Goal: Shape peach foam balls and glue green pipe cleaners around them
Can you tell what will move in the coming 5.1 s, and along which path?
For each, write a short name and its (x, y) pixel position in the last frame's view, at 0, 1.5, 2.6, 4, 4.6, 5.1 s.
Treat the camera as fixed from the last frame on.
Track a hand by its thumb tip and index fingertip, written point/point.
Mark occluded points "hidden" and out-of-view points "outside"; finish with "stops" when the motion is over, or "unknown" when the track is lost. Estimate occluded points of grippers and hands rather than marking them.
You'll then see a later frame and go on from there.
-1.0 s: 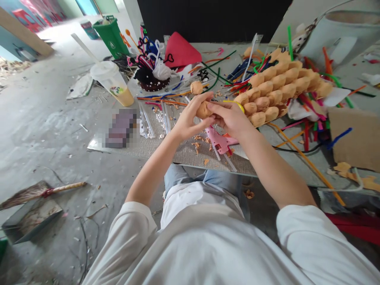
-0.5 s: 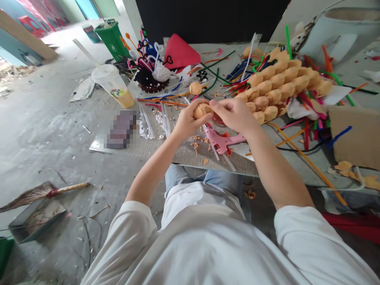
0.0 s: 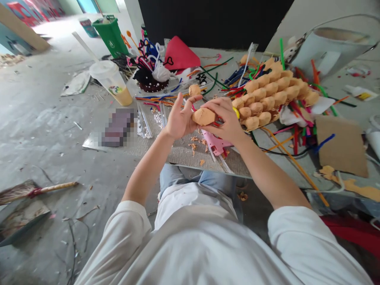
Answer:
peach foam ball: (204, 117) (201, 146) (183, 148) (200, 142) (211, 144) (209, 141)
pink hot glue gun: (216, 143) (216, 143) (258, 118) (274, 164) (269, 164) (264, 144)
white pipe cleaner: hidden (200, 111) (216, 117) (199, 119) stops
left hand: (181, 88)/(205, 98) (205, 163)/(203, 135) (198, 155)/(192, 142) (209, 145)/(208, 140) (219, 149)/(220, 140) (217, 148)/(220, 140)
right hand: (198, 126)/(199, 109) (209, 154)/(205, 141) (243, 118)/(246, 121) (244, 167)/(255, 169) (243, 164)/(262, 169) (237, 155)/(243, 154)

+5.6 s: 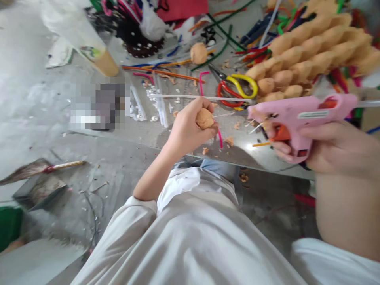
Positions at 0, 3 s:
peach foam ball: (205, 119) (207, 141)
left hand: (211, 126)/(211, 117) (234, 155)/(219, 130)

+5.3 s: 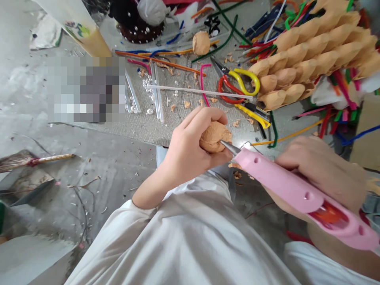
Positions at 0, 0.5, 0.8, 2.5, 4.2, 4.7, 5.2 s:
peach foam ball: (215, 137) (219, 137) (220, 137) (218, 148) (219, 153) stops
pink hot glue gun: hidden (303, 199) (300, 201) hidden (321, 219) (325, 217) (324, 216)
left hand: (230, 147)/(226, 129) (231, 147)/(229, 130) (228, 147)/(230, 131) (241, 159)/(235, 139) (244, 193)/(232, 145) (246, 192)/(233, 147) (240, 178)/(232, 144)

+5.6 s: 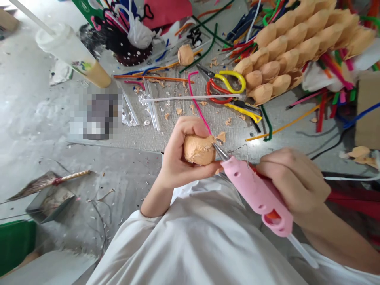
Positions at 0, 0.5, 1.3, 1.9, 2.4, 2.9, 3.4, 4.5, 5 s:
peach foam ball: (199, 149) (199, 150) (194, 154) (205, 152) (208, 152) (205, 151) (198, 155) (206, 150) (205, 150)
pink hot glue gun: (256, 192) (256, 191) (275, 209) (253, 200) (255, 198) (255, 191) (257, 187) (301, 214) (302, 215)
left hand: (228, 178)/(208, 138) (225, 175)/(205, 137) (224, 188)/(204, 135) (236, 167)/(217, 143) (221, 165)/(217, 143) (219, 163)/(213, 141) (222, 166)/(208, 142) (220, 180)/(204, 134) (221, 173)/(205, 135)
right hand: (254, 166)/(255, 181) (254, 165)/(257, 178) (264, 176)/(264, 187) (250, 167)/(253, 179) (251, 166)/(254, 181) (252, 161)/(251, 174) (254, 160)/(251, 172) (278, 173)/(277, 190) (276, 176)/(280, 194)

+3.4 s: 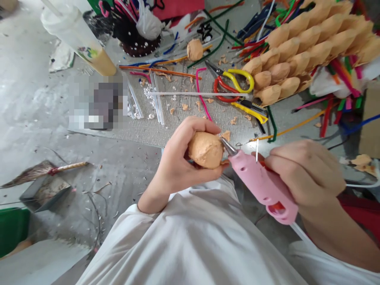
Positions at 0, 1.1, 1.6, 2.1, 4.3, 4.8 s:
peach foam ball: (206, 150) (216, 145) (214, 145) (213, 146) (215, 148) (211, 149)
pink hot glue gun: (262, 185) (308, 212) (309, 213) (316, 217) (266, 205) (276, 204)
left hand: (230, 163)/(217, 137) (227, 176)/(216, 129) (228, 169)/(216, 130) (227, 177)/(209, 135) (235, 185)/(214, 130) (230, 182)/(209, 131)
right hand: (260, 158)/(258, 171) (286, 172)/(284, 188) (284, 174)/(287, 192) (296, 179)/(289, 196) (266, 177)/(261, 185) (269, 173)/(264, 183)

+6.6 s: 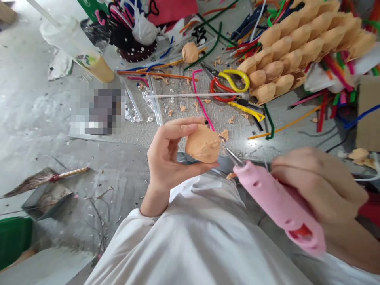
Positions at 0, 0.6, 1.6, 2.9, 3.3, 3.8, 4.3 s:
peach foam ball: (203, 144) (207, 145) (205, 145) (201, 148) (205, 148) (208, 147) (211, 149)
pink hot glue gun: (278, 204) (292, 205) (317, 197) (257, 191) (261, 193) (277, 204) (316, 210)
left hand: (221, 177)/(196, 129) (228, 180)/(200, 140) (224, 174)/(198, 139) (220, 176)/(188, 139) (227, 175)/(195, 138) (232, 183)/(204, 143) (224, 176)/(202, 141)
right hand: (261, 181)/(267, 185) (269, 172)/(277, 188) (279, 166)/(285, 185) (256, 166)/(260, 181) (257, 166)/(260, 182) (265, 171)/(271, 187) (276, 175)/(289, 188)

